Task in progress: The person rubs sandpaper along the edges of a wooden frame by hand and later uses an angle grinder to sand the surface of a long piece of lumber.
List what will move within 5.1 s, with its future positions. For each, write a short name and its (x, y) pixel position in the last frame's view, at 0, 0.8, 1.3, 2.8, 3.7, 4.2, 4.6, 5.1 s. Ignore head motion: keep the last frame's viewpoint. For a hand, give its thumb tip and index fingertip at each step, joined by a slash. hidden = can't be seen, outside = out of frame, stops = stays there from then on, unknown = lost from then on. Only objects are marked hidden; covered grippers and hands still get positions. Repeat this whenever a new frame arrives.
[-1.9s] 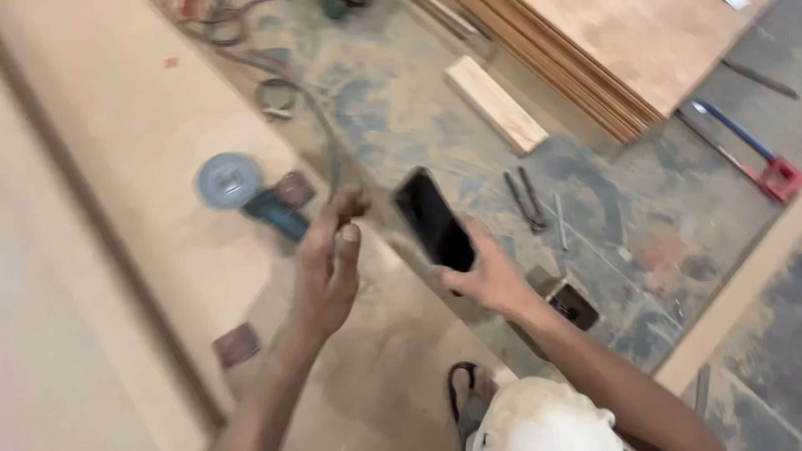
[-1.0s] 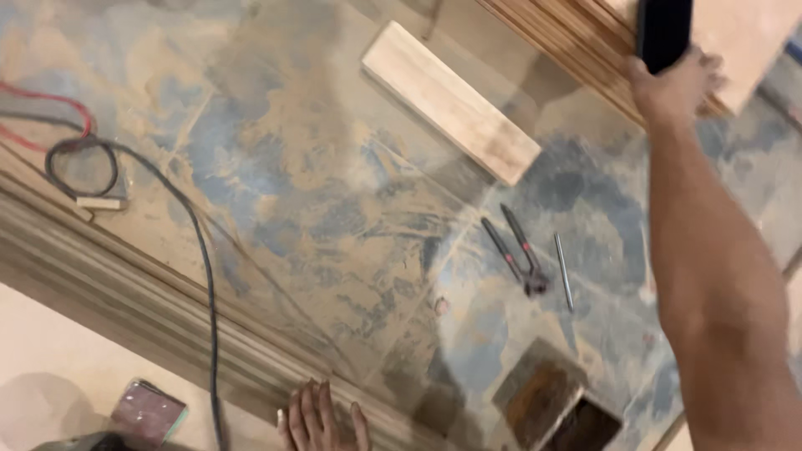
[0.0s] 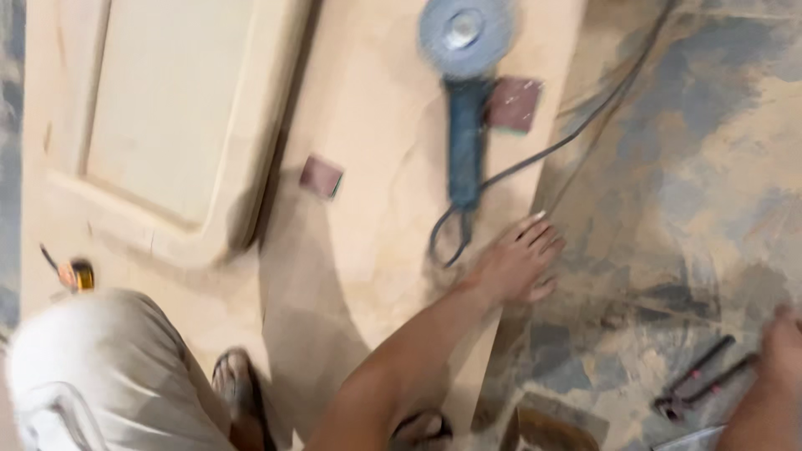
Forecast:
left hand: (552, 281)/(554, 238) (241, 253)/(203, 217) (203, 242)/(200, 213) (52, 166)/(37, 153) (44, 163)/(38, 153) (45, 163)/(44, 154) (56, 159)/(55, 154) (51, 163)/(33, 151)
right hand: (765, 289)/(761, 295) (281, 241)/(283, 229) (219, 238)/(199, 215) (137, 105)/(119, 92) (113, 134)/(99, 129) unknown

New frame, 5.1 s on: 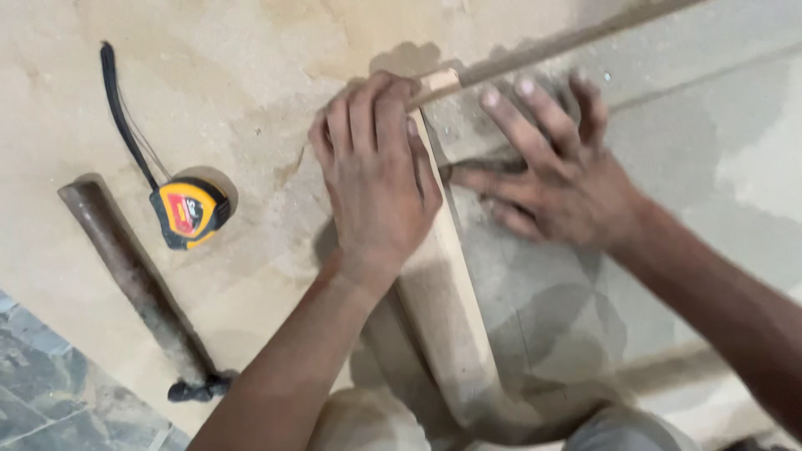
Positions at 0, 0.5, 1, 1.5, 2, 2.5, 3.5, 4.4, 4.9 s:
left hand: (409, 131)/(410, 82) (407, 127)/(404, 82) (414, 130)/(418, 81) (446, 122)/(428, 76) outside outside outside outside unknown
right hand: (483, 204)/(447, 172) (558, 195)/(524, 134) (757, 136)/(764, 95) (700, 140)/(730, 71) outside outside outside outside outside

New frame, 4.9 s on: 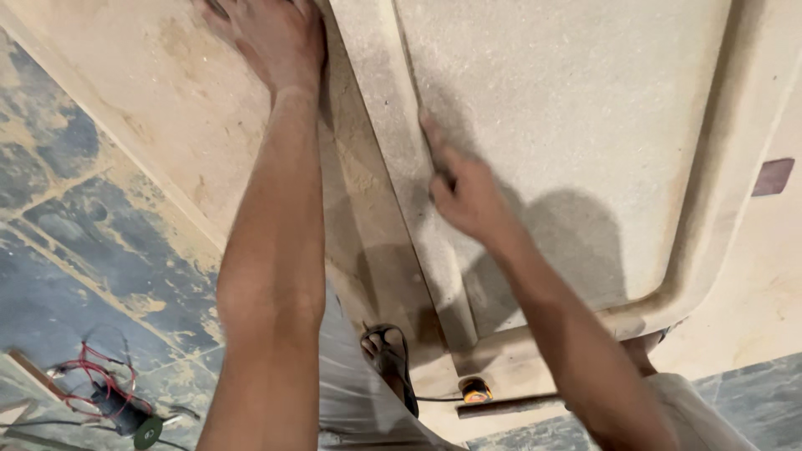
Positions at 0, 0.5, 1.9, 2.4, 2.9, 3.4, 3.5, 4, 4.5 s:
right hand: (444, 182)/(425, 129) (462, 158)/(451, 137) outside outside outside unknown

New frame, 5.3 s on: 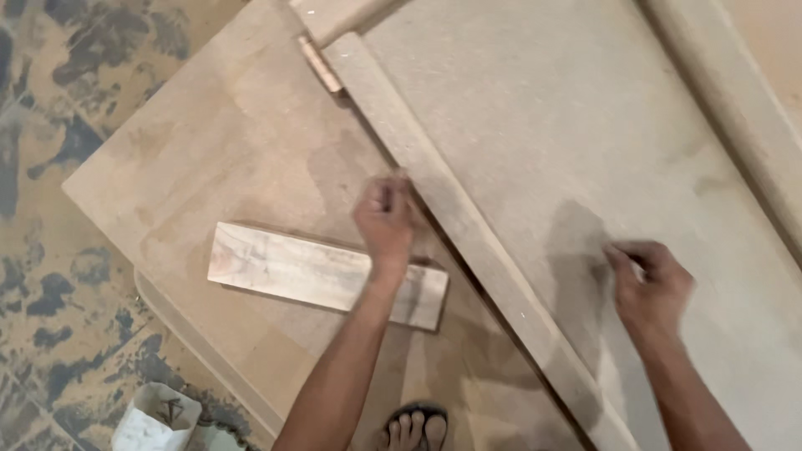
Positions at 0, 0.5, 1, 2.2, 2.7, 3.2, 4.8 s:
left hand: (399, 172)/(399, 184) (520, 236)/(570, 228) outside outside outside unknown
right hand: (615, 247)/(622, 247) (570, 285)/(548, 277) (714, 343)/(611, 266) (558, 52)/(591, 12) (555, 59)/(588, 20) (555, 59)/(589, 19) outside

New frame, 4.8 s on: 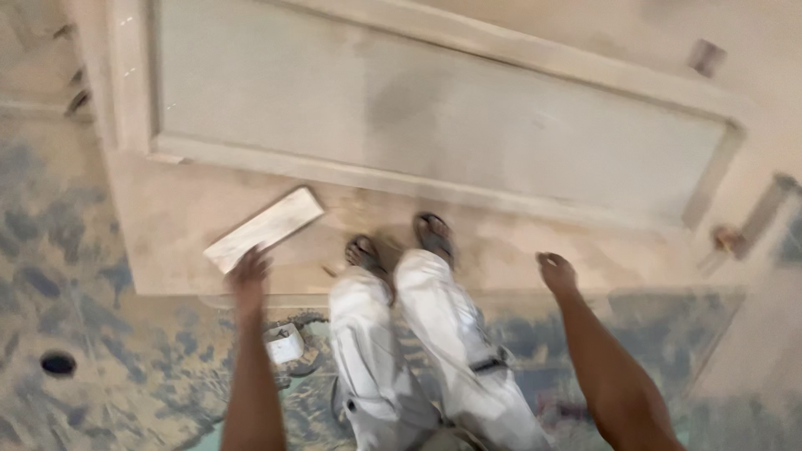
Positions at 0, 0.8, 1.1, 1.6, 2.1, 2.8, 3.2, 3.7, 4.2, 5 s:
left hand: (236, 253)/(250, 235) (609, 404)/(604, 354) outside (748, 364)/(724, 352) (719, 323)/(700, 314) (681, 225)/(684, 220) (652, 222)/(653, 225) (617, 218)/(612, 216) (676, 209)/(667, 207) (721, 173)/(728, 154)
right hand: (537, 246)/(544, 247) outside outside outside outside (734, 232)/(725, 221) (738, 199)/(734, 194) (732, 211)/(734, 203) (699, 170)/(737, 154) (739, 171)/(748, 157)

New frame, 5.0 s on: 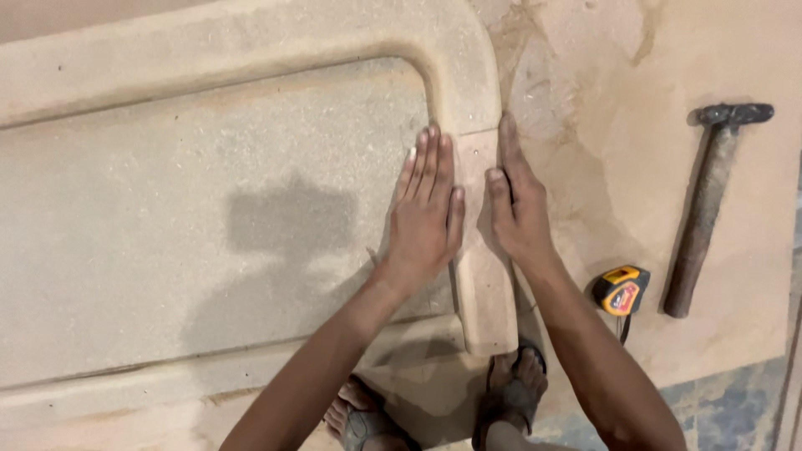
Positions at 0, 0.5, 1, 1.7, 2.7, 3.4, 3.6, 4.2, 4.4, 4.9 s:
long wooden framed panel with rounded corners: (188, 213) (188, 213) (188, 213) (188, 213) (188, 213) (14, 282) outside outside outside outside
left hand: (455, 191)/(439, 137) (462, 181)/(457, 130) (468, 193)/(443, 143) (430, 250)/(420, 215) (313, 340)/(336, 343) (394, 332)/(400, 356) (396, 333)/(408, 355) (141, 254)/(187, 243) outside unknown
right hand: (496, 170)/(507, 121) (492, 183)/(501, 136) (489, 172)/(511, 122) (481, 196)/(495, 157) (353, 114)/outside (307, 38)/(314, 1) outside unknown

